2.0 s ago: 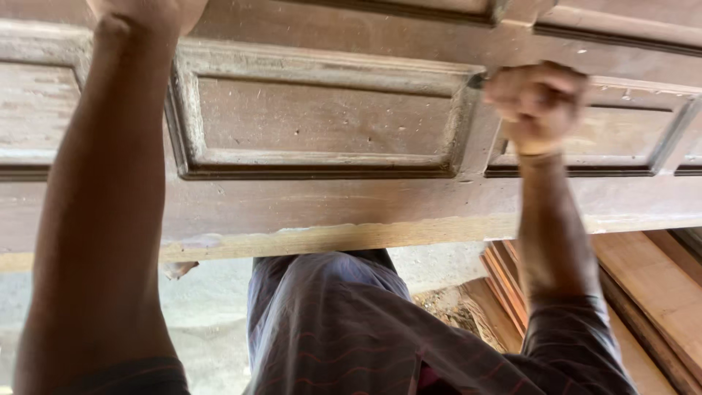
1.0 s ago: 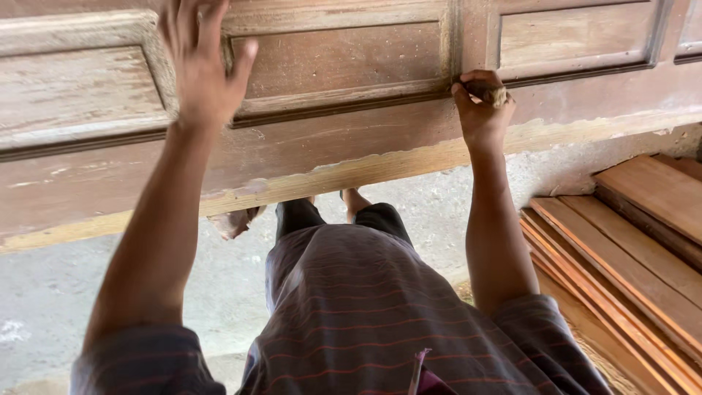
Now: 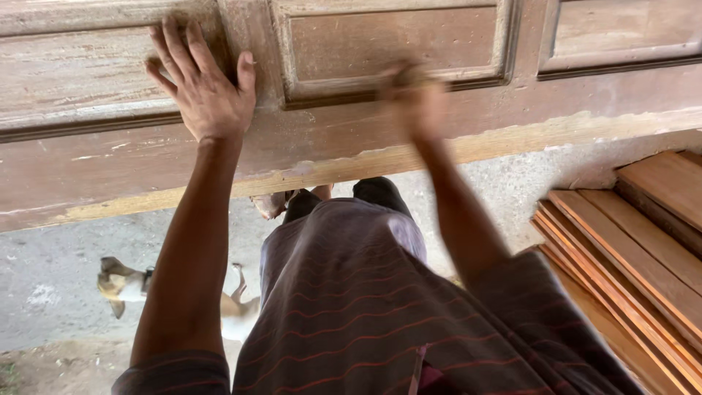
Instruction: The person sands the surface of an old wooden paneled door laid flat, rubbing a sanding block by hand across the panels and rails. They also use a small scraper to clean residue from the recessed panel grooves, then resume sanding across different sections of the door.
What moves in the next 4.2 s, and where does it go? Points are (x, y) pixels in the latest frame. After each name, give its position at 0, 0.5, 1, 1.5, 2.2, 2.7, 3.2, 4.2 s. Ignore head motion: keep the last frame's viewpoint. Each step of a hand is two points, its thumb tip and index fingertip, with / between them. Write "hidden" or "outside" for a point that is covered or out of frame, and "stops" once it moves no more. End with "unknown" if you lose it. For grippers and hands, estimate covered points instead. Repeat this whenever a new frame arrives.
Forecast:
wooden-handled scraper: (412, 79) (366, 92) (502, 100) (504, 96) (503, 64) (427, 66) (479, 61) (328, 99)
left hand: (244, 49)/(186, 21) (237, 46)/(177, 19) (230, 53)/(173, 25) (228, 55)/(173, 27) (234, 34)/outside outside outside outside
right hand: (402, 67)/(394, 73) (353, 90)/(349, 89) (486, 76)/(484, 77) (482, 77)/(476, 81) (492, 50)/(489, 53) (414, 62)/(411, 63) (426, 54)/(423, 58) (342, 83)/(339, 87)

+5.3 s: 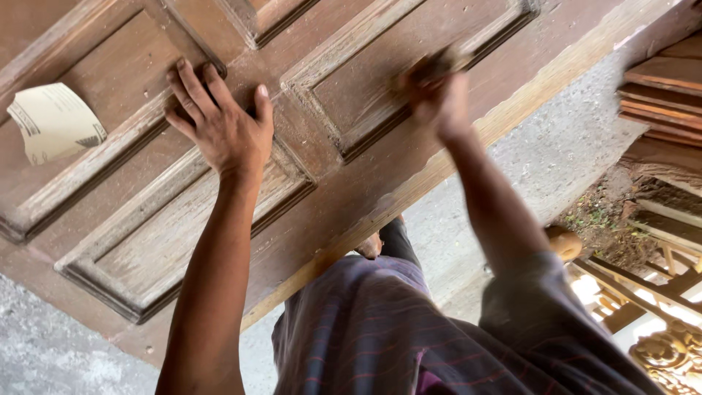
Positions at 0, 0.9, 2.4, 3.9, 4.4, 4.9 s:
wooden-handled scraper: (434, 68) (499, 12) (462, 49) outside (536, 7) (539, 17)
right hand: (436, 52)/(429, 50) (493, 8)/(482, 12) (394, 89)/(385, 97) outside/(471, 3) (476, 23)/(491, 18) (540, 19)/(540, 7)

